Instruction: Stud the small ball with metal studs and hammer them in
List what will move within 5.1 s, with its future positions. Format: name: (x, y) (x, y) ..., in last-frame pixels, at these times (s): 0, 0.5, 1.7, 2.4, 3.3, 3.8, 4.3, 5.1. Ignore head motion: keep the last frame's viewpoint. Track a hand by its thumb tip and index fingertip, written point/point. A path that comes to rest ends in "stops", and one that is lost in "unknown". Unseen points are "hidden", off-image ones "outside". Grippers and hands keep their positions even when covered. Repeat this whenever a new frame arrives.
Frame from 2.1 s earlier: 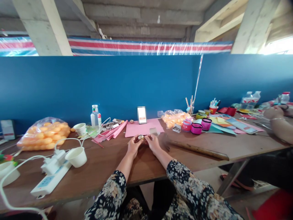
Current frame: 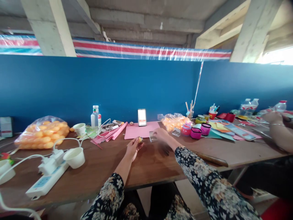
right hand: (155, 135)/(154, 136) (153, 140)/(152, 138) (147, 135)/(146, 135) (145, 140)/(145, 140) (144, 141)/(143, 142) stops

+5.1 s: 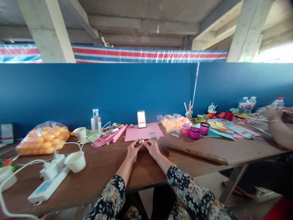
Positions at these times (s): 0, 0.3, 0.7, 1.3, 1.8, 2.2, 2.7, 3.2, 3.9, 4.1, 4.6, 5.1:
left hand: (143, 144)/(140, 138) (143, 144)/(141, 138) (144, 145)/(141, 138) (141, 142)/(140, 140) (140, 141)/(142, 140) (140, 140)/(142, 138) (139, 141)/(141, 139) (138, 139)/(139, 139) (140, 142)/(140, 138) stops
right hand: (144, 143)/(144, 144) (144, 143)/(144, 144) (144, 142)/(144, 144) (142, 144)/(143, 141) (143, 144)/(143, 139) (143, 142)/(144, 138) (142, 142)/(143, 139) (157, 136)/(156, 137) (153, 141)/(152, 139) stops

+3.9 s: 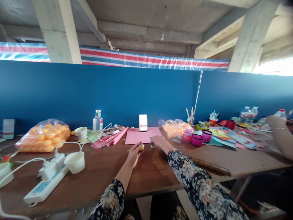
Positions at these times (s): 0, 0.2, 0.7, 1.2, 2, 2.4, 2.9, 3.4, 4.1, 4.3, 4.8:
right hand: (154, 146)/(153, 144) (154, 145)/(153, 144) (155, 146)/(153, 144) (154, 146)/(153, 144) (154, 146)/(152, 144) (154, 145)/(154, 143) (154, 143)/(154, 143) (146, 141)/(146, 142) (147, 145)/(146, 146) stops

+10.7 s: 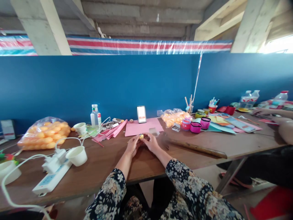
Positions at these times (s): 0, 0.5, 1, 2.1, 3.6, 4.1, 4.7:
left hand: (139, 135)/(142, 135) (140, 135)/(143, 135) (139, 135)/(142, 135) (140, 137)/(140, 134) (141, 137)/(140, 134) (141, 137)/(140, 134) (138, 135)/(137, 131)
right hand: (142, 139)/(142, 134) (142, 139)/(142, 133) (142, 140)/(144, 132) (154, 137)/(153, 136) (154, 137)/(152, 136) (153, 139)/(152, 136) (145, 130)/(144, 130)

